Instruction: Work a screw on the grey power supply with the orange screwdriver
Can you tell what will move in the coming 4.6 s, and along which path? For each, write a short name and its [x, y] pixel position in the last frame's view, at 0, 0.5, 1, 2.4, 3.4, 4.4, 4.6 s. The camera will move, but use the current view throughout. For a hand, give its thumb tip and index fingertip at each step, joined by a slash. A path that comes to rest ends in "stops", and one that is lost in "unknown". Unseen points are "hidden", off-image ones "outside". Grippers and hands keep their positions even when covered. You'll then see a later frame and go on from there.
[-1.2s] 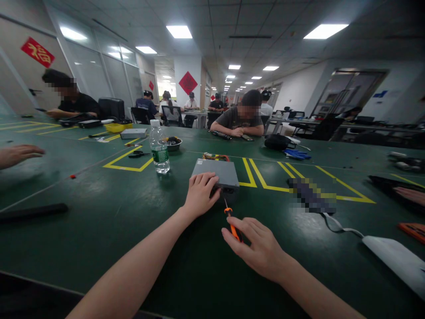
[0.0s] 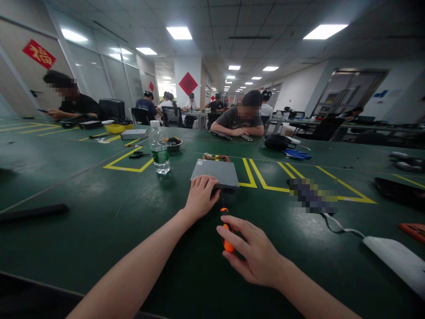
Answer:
right hand: [229, 252]/[219, 232] [227, 254]/[218, 234] [224, 256]/[216, 235] [221, 258]/[221, 242] [224, 255]/[222, 236] [224, 259]/[220, 233] [225, 255]/[216, 235]

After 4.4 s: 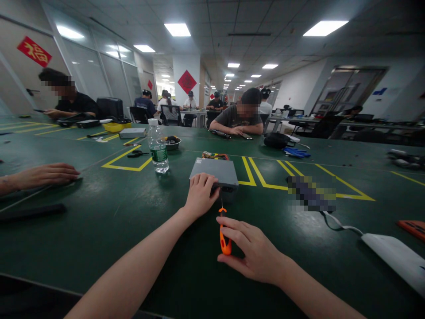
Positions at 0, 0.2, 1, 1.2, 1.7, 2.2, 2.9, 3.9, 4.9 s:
orange and black screwdriver: [224, 228] [223, 227] [225, 227] [225, 227] [245, 227] [245, 226] [243, 225] [238, 228] [241, 228]
right hand: [222, 258]/[219, 232] [224, 253]/[215, 233] [226, 255]/[220, 231] [223, 256]/[219, 232] [245, 247]/[240, 232] [244, 246]/[239, 231] [245, 246]/[234, 229] [237, 256]/[231, 236] [237, 254]/[237, 242]

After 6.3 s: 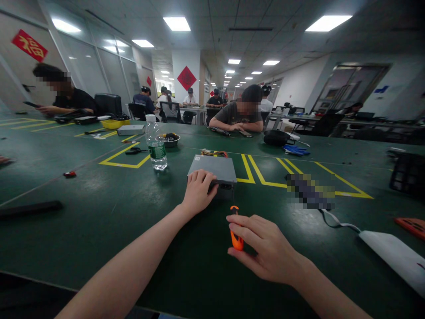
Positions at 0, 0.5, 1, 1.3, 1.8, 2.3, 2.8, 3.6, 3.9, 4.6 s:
orange and black screwdriver: [236, 224] [239, 223] [238, 223] [240, 224] [227, 225] [225, 224] [221, 225] stops
right hand: [232, 251]/[228, 232] [236, 248]/[232, 230] [235, 249]/[232, 228] [236, 247]/[236, 229] [226, 250]/[224, 231] [224, 253]/[217, 230] [218, 257]/[214, 230] [221, 251]/[208, 233] [216, 249]/[211, 234] [217, 248]/[214, 238]

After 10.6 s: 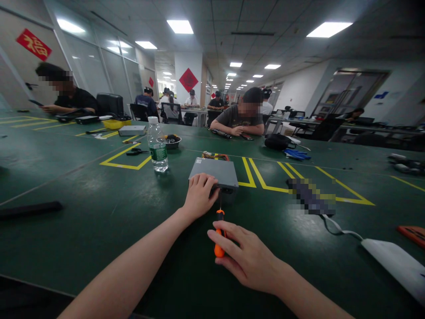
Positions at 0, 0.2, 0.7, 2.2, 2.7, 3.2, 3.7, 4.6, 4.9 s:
orange and black screwdriver: [220, 229] [222, 229] [220, 230] [221, 230] [225, 229] [242, 233] [242, 229] stops
right hand: [219, 258]/[211, 235] [218, 256]/[216, 238] [219, 256]/[215, 241] [220, 259]/[213, 238] [223, 255]/[215, 234] [241, 255]/[233, 240] [243, 254]/[233, 235] [240, 260]/[233, 239] [241, 260]/[229, 236]

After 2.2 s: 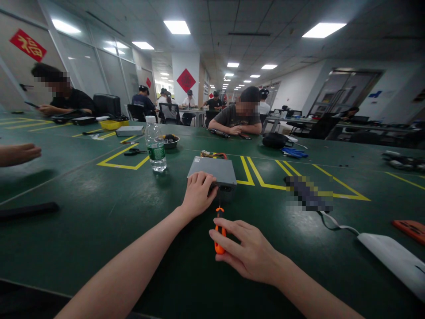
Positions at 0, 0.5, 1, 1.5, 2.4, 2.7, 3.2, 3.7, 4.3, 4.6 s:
orange and black screwdriver: [220, 227] [224, 226] [240, 229] [240, 225] [238, 227] [237, 227] [239, 226] [238, 227] [235, 228] [234, 228]
right hand: [219, 255]/[211, 235] [222, 251]/[214, 230] [240, 250]/[232, 236] [242, 249]/[232, 231] [238, 256]/[232, 236] [240, 255]/[228, 232] [241, 256]/[233, 228] [239, 255]/[236, 232] [236, 256]/[229, 231] [232, 256]/[228, 232]

